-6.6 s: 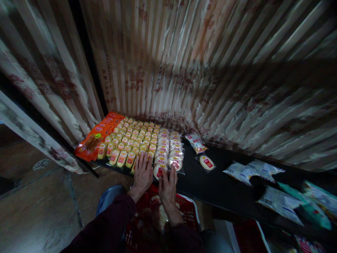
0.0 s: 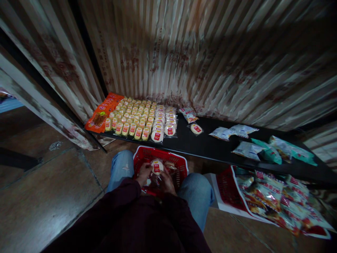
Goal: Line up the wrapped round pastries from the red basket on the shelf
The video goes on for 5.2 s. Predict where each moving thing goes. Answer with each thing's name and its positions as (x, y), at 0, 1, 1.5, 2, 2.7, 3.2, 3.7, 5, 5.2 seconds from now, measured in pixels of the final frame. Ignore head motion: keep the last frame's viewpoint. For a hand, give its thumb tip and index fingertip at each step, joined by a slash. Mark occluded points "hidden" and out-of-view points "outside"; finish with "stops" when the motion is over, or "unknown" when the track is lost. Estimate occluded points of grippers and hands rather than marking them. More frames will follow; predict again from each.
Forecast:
wrapped round pastry with red label: (157, 167) (153, 169) (151, 171) (150, 171) (156, 171) (159, 167) (164, 162) (172, 143) (172, 142)
left hand: (153, 167)/(151, 164) (152, 163)/(155, 165) (148, 164)/(152, 165) (148, 164)/(152, 166) (153, 166)/(155, 168) (156, 170)/(155, 166) (158, 164)/(158, 159) (165, 151)/(168, 144) (165, 150)/(168, 143)
right hand: (160, 171)/(160, 165) (158, 173)/(157, 168) (160, 172)/(158, 169) (157, 173)/(156, 171) (154, 174)/(155, 169) (164, 171)/(165, 166) (170, 165)/(171, 160) (176, 149)/(176, 148) (176, 148)/(175, 146)

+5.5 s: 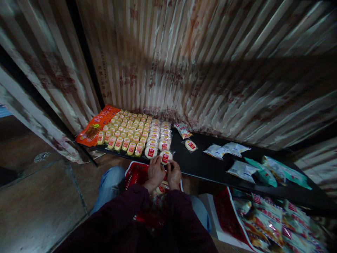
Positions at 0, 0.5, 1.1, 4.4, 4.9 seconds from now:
wrapped round pastry with red label: (165, 157) (166, 153) (165, 150) stops
left hand: (160, 167)/(163, 157) (162, 162)/(163, 154) (164, 163)/(168, 155) (146, 187)/(147, 190) (144, 192)/(143, 192)
right hand: (170, 164)/(169, 161) (170, 160)/(169, 157) (169, 159)/(167, 156) (148, 190)/(147, 191) (147, 195)/(145, 193)

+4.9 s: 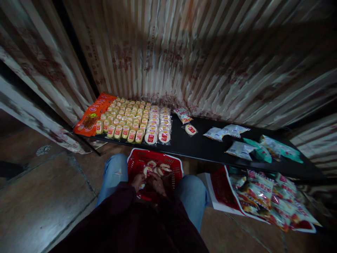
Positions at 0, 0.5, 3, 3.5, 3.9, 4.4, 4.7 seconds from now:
wrapped round pastry with red label: (147, 173) (149, 174) (152, 170) (152, 171) (153, 172) (155, 171) (155, 172)
left hand: (147, 176)/(146, 175) (146, 179)/(146, 175) (150, 169)/(153, 172) (146, 168)/(151, 170) (147, 171)/(151, 172) (156, 174)/(152, 170) (154, 176)/(154, 171)

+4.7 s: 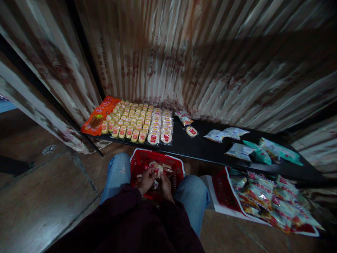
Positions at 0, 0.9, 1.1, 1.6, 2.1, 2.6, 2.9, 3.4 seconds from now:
wrapped round pastry with red label: (157, 171) (160, 166) (162, 163) (165, 153) (167, 145) (167, 141) stops
left hand: (156, 175)/(156, 170) (153, 172)/(158, 167) (155, 169)/(159, 164) (158, 158)/(163, 152) (162, 153)/(166, 145) (162, 149)/(166, 141) stops
right hand: (160, 173)/(158, 172) (164, 171)/(165, 165) (165, 167)/(168, 161) (170, 157)/(172, 152) unknown

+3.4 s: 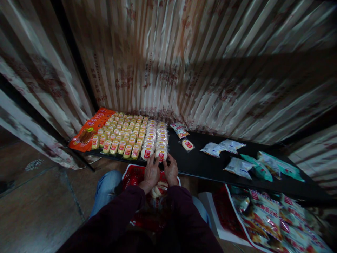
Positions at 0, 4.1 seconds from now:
left hand: (155, 167)/(160, 157) (147, 218)/(148, 215)

